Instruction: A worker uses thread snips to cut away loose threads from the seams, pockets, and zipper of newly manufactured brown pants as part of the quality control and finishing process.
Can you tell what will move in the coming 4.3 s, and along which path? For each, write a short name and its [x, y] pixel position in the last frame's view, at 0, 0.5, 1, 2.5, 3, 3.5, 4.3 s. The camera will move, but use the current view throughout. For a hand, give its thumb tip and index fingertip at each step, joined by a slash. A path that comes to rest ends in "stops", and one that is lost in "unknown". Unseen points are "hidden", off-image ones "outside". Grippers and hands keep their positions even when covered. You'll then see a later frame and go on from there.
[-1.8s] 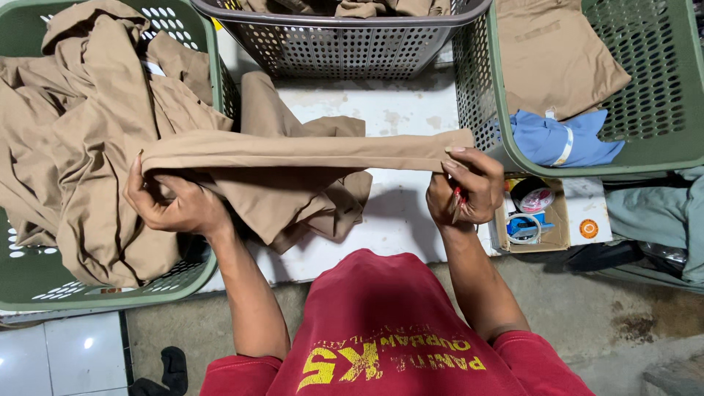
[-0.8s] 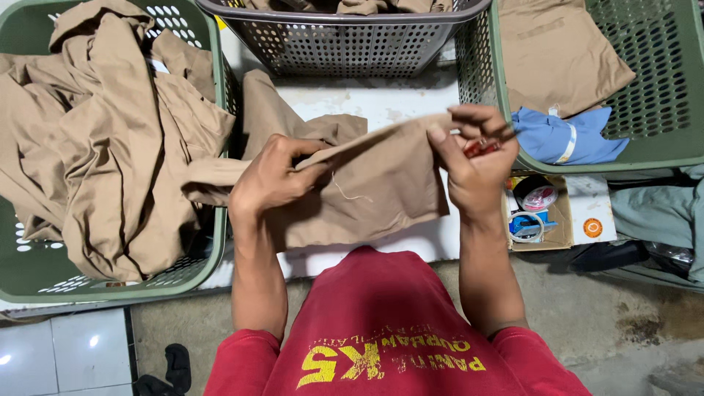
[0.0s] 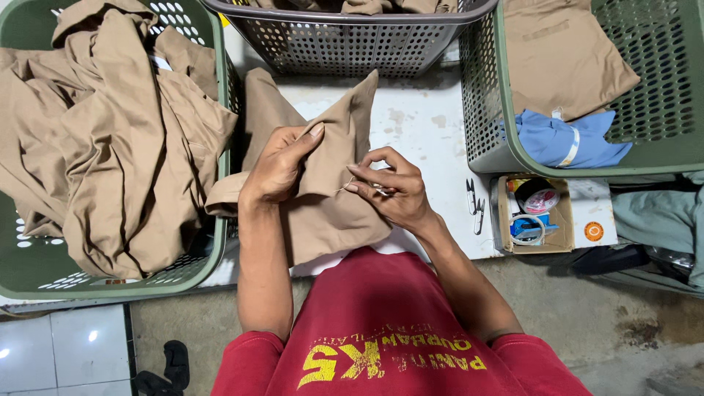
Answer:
brown pants: [310, 171] [311, 170] [314, 172] [308, 152] stops
red thread snips: [385, 189] [425, 191] [438, 185] [450, 207] [454, 218] [445, 231] [441, 235]
left hand: [316, 131]/[317, 153] [316, 124]/[322, 136] [296, 130]/[312, 128] [363, 180]/[365, 181] [355, 209]/[367, 213] [360, 210]/[369, 219] [376, 204]/[378, 216]
right hand: [350, 182]/[350, 163] [399, 191]/[400, 191] [402, 186]/[414, 192] [384, 187]/[390, 189] [401, 210]/[396, 208] [386, 214]/[380, 215] [395, 203]/[394, 207]

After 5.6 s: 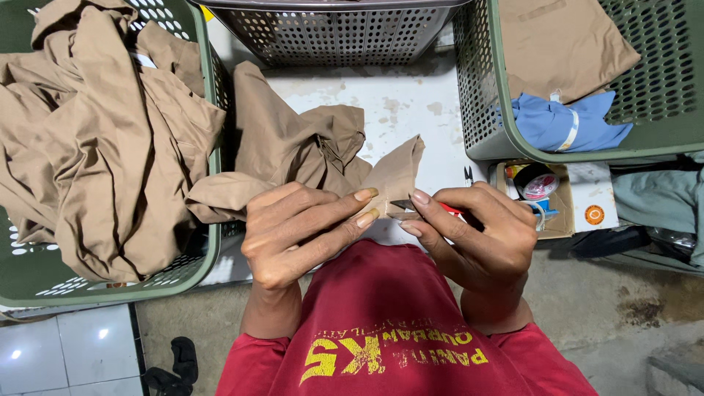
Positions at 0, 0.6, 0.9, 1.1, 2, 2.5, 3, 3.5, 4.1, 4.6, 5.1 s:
red thread snips: [431, 208] [430, 204] [431, 200] [431, 201] [429, 196] [427, 195] [429, 196] [430, 194] [431, 200] [411, 215] [428, 192]
left hand: [361, 219]/[373, 222] [366, 218]/[379, 218] [364, 212]/[377, 215] [363, 209]/[376, 212] [369, 204]/[376, 208] [369, 205]/[376, 209] [367, 204]/[374, 208] [378, 190]/[374, 201] [371, 190]/[370, 200] [373, 188]/[365, 200] [374, 176]/[367, 191]
right hand: [415, 211]/[409, 192] [415, 204]/[408, 190] [411, 202]/[407, 188] [413, 202]/[407, 189] [409, 198]/[405, 185] [416, 201]/[412, 185] [415, 195]/[407, 187] [409, 192]/[400, 185] [396, 212]/[395, 178] [400, 195]/[381, 190] [384, 179]/[387, 183]

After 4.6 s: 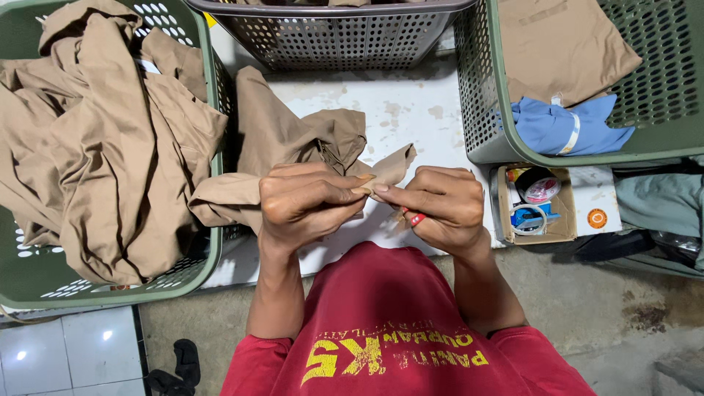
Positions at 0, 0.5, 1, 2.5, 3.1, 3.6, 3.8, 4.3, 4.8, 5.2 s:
brown pants: [299, 152] [299, 152] [292, 150] [304, 166] [308, 172] [309, 177] [308, 174] [300, 172] [295, 164] [316, 150]
red thread snips: [409, 217] [426, 194] [450, 235] [451, 146] [469, 167] [472, 196] [462, 190] [432, 126] [446, 134] [582, 94]
left hand: [371, 190]/[363, 202] [372, 178]/[365, 193] [352, 177]/[351, 190] [255, 104]/[260, 147] [275, 182]/[262, 182] [269, 196]/[257, 193] [270, 150]/[251, 142] [390, 178]/[380, 165] [359, 172]/[358, 138] [284, 197]/[271, 154]
right hand: [398, 197]/[379, 192] [383, 181]/[385, 185] [433, 248]/[452, 254] [400, 157]/[414, 146] [419, 133]/[427, 148] [443, 145]/[440, 168] [423, 148]/[433, 163] [387, 136]/[400, 136] [406, 127]/[416, 139] [563, 53]/[553, 86]

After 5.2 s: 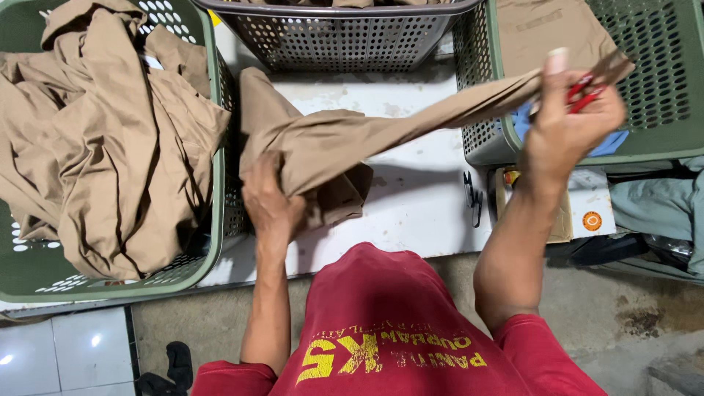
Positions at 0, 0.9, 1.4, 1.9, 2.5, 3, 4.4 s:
brown pants: [319, 148] [321, 139] [331, 145] [343, 141] [339, 143] [329, 155] [333, 153]
red thread snips: [579, 95] [497, 67] [405, 109] [459, 51] [463, 54] [422, 96] [444, 209]
left hand: [286, 196]/[274, 153] [286, 107]/[286, 129] [350, 88]/[357, 93] [320, 145]/[319, 134] [289, 164]/[283, 179] [277, 162]/[281, 168] [294, 153]/[279, 171]
right hand: [561, 55]/[551, 86] [478, 55]/[494, 58] [369, 96]/[370, 89] [428, 38]/[424, 47] [434, 52]/[436, 71] [401, 104]/[400, 81] [433, 237]/[444, 233]

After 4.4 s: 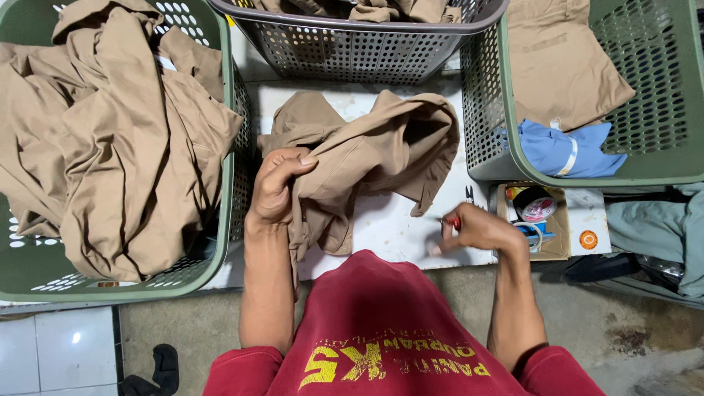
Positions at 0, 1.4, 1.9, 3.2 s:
brown pants: [347, 163] [360, 161] stops
red thread snips: [450, 222] [452, 196] [438, 185] [406, 186]
left hand: [308, 161]/[292, 178] [348, 185]/[323, 201] [376, 183]/[339, 212] [392, 191]/[353, 228]
right hand: [439, 250]/[449, 246] [430, 164]/[430, 168] [435, 188]/[428, 171] [406, 190]/[412, 173]

